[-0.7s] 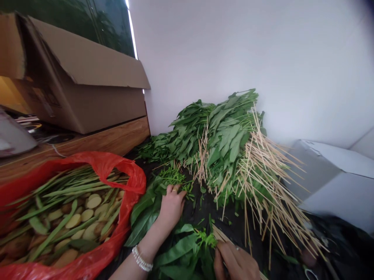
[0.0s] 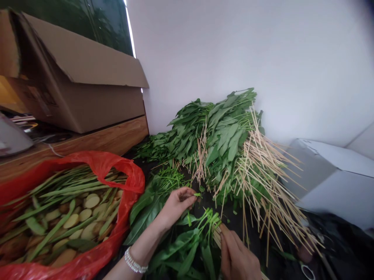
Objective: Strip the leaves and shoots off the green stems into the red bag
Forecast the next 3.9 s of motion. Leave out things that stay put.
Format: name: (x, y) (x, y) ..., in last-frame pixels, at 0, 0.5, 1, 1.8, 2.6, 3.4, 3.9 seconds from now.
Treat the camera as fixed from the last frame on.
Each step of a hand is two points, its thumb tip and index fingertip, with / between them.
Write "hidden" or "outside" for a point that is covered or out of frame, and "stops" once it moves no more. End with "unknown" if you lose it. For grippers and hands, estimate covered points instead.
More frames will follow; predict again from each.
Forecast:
short green stem piece: (197, 194) (204, 205) (203, 203) (204, 205) (202, 205) hidden hidden
left hand: (200, 197)/(197, 197) (205, 207)/(208, 207) (204, 205)/(203, 203) (204, 209)/(203, 206) (202, 204)/(200, 205) (197, 196)/(201, 198) (196, 203)/(200, 199)

